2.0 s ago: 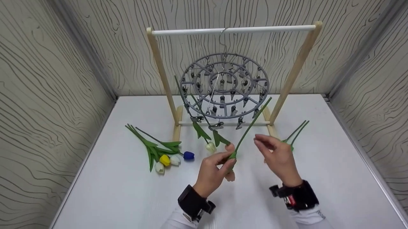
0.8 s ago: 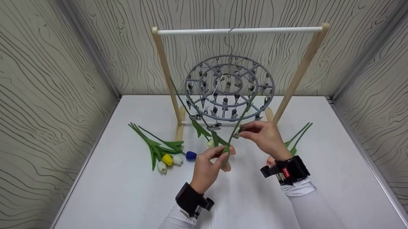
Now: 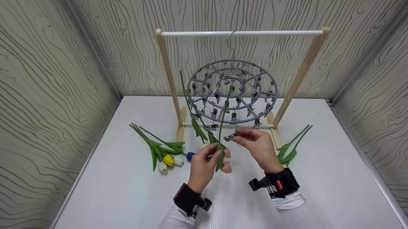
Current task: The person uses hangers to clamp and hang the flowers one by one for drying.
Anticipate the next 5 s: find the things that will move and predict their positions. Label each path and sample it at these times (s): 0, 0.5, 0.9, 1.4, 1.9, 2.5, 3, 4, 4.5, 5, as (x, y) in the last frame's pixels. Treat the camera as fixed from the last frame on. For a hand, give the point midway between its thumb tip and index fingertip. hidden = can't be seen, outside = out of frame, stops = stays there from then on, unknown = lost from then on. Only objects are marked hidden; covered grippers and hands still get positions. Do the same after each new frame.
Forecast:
pink tulip: (219, 142) (214, 141) (214, 139) (212, 137) (218, 139) (218, 139) (220, 140) (217, 137) (226, 132) (226, 132)
left hand: (226, 153) (224, 151) (225, 150) (225, 149) (228, 149) (227, 148) (227, 149) (221, 144) (220, 150) (223, 163)
right hand: (240, 140) (238, 139) (236, 138) (237, 137) (238, 137) (236, 137) (235, 138) (248, 151) (273, 160) (300, 171)

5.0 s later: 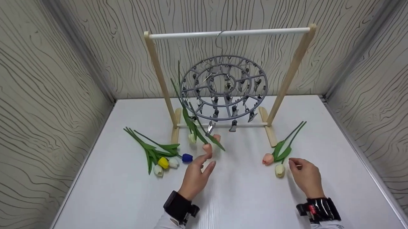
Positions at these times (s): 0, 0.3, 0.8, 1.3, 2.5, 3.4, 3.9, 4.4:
cream tulip: (289, 146) (289, 146) (289, 146) (289, 146) (281, 145) (233, 162) (212, 167) (211, 166)
left hand: (219, 162) (217, 168) (221, 172) (241, 179) (236, 171) (224, 170) (225, 175) (220, 173)
right hand: (294, 166) (297, 168) (297, 162) (292, 162) (283, 161) (244, 178) (231, 181) (229, 186)

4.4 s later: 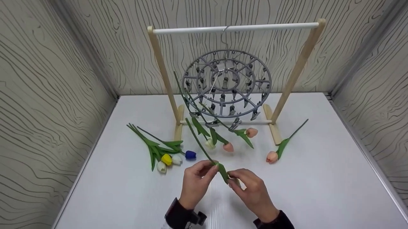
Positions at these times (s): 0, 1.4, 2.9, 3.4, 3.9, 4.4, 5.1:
cream tulip: (215, 163) (221, 161) hidden (223, 160) (222, 160) (218, 156) (215, 148)
left hand: (224, 171) (232, 174) unknown
right hand: (232, 184) (231, 185) (265, 108) (265, 111) (254, 124) (236, 129) (233, 127)

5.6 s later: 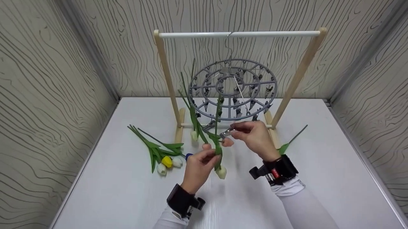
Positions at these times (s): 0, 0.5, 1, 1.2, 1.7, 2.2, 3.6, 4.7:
cream tulip: (217, 144) (218, 141) (218, 141) (218, 141) (219, 142) (221, 142) (218, 140) (220, 133)
left hand: (225, 160) (226, 157) (226, 155) (225, 155) (226, 154) (226, 153) (222, 153) (217, 146)
right hand: (235, 135) (236, 136) (235, 137) (234, 138) (234, 138) (235, 138) (232, 137) (251, 144)

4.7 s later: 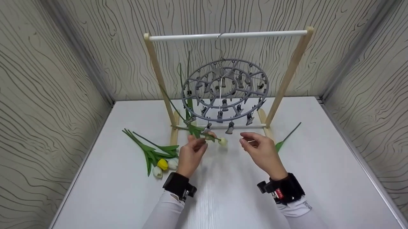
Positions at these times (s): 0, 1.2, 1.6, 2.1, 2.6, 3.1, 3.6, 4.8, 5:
pink tulip: (282, 142) (282, 142) (282, 142) (282, 142) (281, 142) (282, 148) (282, 160) (252, 155) (247, 156)
left hand: (211, 147) (208, 167) (210, 171) (213, 173) (217, 175) (218, 178) (220, 181) (225, 168) (230, 167)
right hand: (245, 143) (282, 163) (292, 163) (291, 155) (286, 156) (285, 161) (286, 171) (255, 170) (250, 171)

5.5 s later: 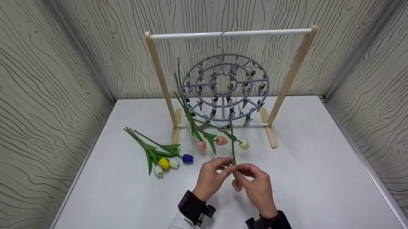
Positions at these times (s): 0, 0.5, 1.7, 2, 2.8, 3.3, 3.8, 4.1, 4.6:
pink tulip: (234, 161) (229, 161) (226, 159) (226, 159) (220, 152) (220, 147) (220, 143) stops
round gray clip hanger: (225, 87) (225, 87) (224, 86) (222, 87) (231, 89) (227, 91) (231, 93) (230, 93) (227, 92)
left hand: (240, 168) (237, 169) (235, 169) (234, 169) (229, 161) (228, 156) (228, 153) stops
right hand: (240, 173) (239, 174) (254, 124) (252, 130) (238, 140) (237, 139) (235, 141) stops

